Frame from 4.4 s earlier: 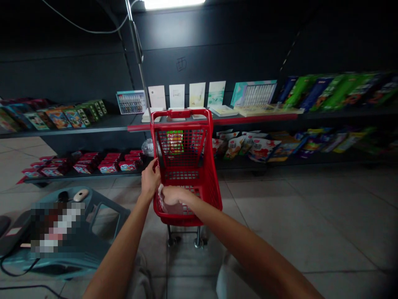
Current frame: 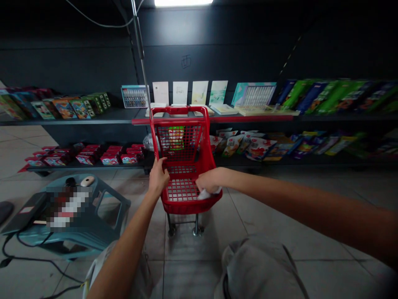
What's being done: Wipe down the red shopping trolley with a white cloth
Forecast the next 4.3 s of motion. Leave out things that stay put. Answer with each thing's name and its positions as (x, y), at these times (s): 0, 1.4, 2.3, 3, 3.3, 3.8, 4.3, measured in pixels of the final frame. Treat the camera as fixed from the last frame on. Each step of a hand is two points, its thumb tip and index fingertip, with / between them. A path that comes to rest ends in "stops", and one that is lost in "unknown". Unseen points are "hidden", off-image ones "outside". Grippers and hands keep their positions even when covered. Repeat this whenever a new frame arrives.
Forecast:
red shopping trolley: (185, 162) (185, 166) (193, 163) (199, 163) (200, 164) (203, 161) (203, 162)
white cloth: (206, 193) (198, 176) hidden (240, 146) (236, 153) (204, 177) (178, 194)
left hand: (165, 170)/(168, 159) (192, 197)/(187, 205) (162, 186)/(159, 194) (175, 183)/(171, 190) (177, 182)/(171, 190) (177, 177)/(172, 185) (173, 176)/(168, 186)
right hand: (210, 193)/(208, 196) (203, 173)/(200, 172) unknown

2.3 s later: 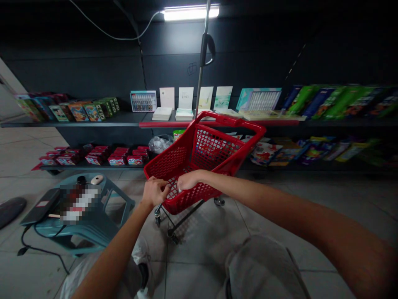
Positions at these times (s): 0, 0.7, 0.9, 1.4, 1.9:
red shopping trolley: (198, 164) (204, 165) (205, 165) (208, 163) (208, 163)
white cloth: hidden (244, 149) (240, 156) (209, 178) (183, 194)
left hand: (168, 185)/(165, 193) (181, 183)/(176, 189) (183, 182)/(176, 189) (182, 177)/(177, 185) (179, 176)/(173, 186)

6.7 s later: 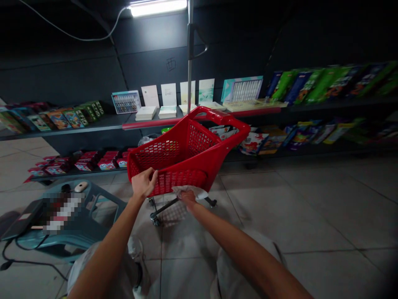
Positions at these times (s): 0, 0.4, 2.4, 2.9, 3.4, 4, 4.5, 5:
red shopping trolley: (182, 158) (180, 159) (168, 162) (163, 161) (160, 159) (162, 158) (158, 155) (157, 156)
white cloth: hidden (191, 165) (186, 147) hidden hidden (183, 161) (180, 162) (184, 154)
left hand: (156, 172)/(154, 178) (152, 170)/(149, 177) (171, 166)/(175, 168) (158, 171)/(163, 172) (149, 169)/(156, 168) (148, 165)/(156, 164) (161, 170)/(171, 163) (143, 174)/(160, 169)

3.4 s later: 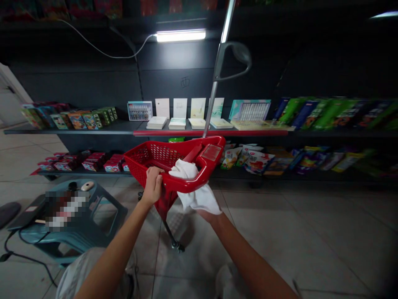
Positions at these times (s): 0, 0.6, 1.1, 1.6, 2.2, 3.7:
white cloth: hidden (195, 173) (192, 173) (196, 166) (202, 160) hidden
left hand: (160, 176)/(166, 176) (160, 173)/(166, 172) (174, 179)/(183, 173) (158, 180)/(172, 178) (158, 175)/(169, 187) (108, 158)/(120, 165)

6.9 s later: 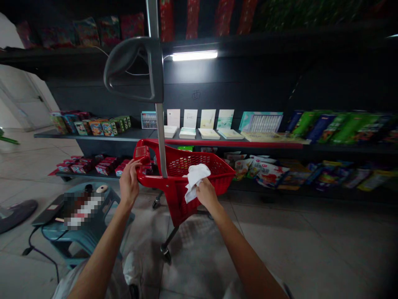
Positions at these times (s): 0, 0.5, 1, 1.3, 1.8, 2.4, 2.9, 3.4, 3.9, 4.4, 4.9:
white cloth: (196, 179) (185, 177) (189, 176) (206, 180) (203, 179) (201, 177) (200, 180) (205, 183) (212, 184) (192, 179) (209, 172)
left hand: (134, 168)/(142, 166) (175, 185)/(179, 172) (166, 178)/(171, 165) (165, 178)/(171, 164) (167, 179)/(170, 164) (168, 178)/(169, 164) (173, 184)/(170, 164) (172, 183)/(170, 164) (170, 191)/(163, 171) stops
right hand: (199, 185)/(194, 179) (192, 180)/(185, 164) (193, 177)/(190, 173) (208, 173)/(207, 175) (205, 178)/(199, 170) (196, 181)/(193, 171) (196, 179)/(193, 171) (206, 177)/(203, 173) (212, 177)/(208, 174) (195, 177)/(191, 173) (221, 171)/(222, 166)

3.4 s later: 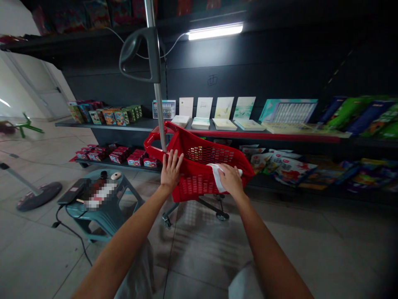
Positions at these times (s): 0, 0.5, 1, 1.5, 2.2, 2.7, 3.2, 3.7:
white cloth: (219, 175) (226, 176) (205, 170) (225, 164) (223, 172) (244, 175) (226, 168) (206, 171)
left hand: (184, 174)/(183, 153) (182, 181)/(176, 160) (182, 178)/(177, 158) (181, 180)/(177, 159) (181, 179)/(178, 160) (178, 179)/(171, 160) unknown
right hand: (220, 169)/(217, 165) (227, 169)/(222, 166) (209, 168)/(205, 164) (239, 163)/(240, 158) (234, 176)/(226, 164) (247, 178)/(254, 174) (229, 172)/(232, 165) (213, 171)/(211, 163)

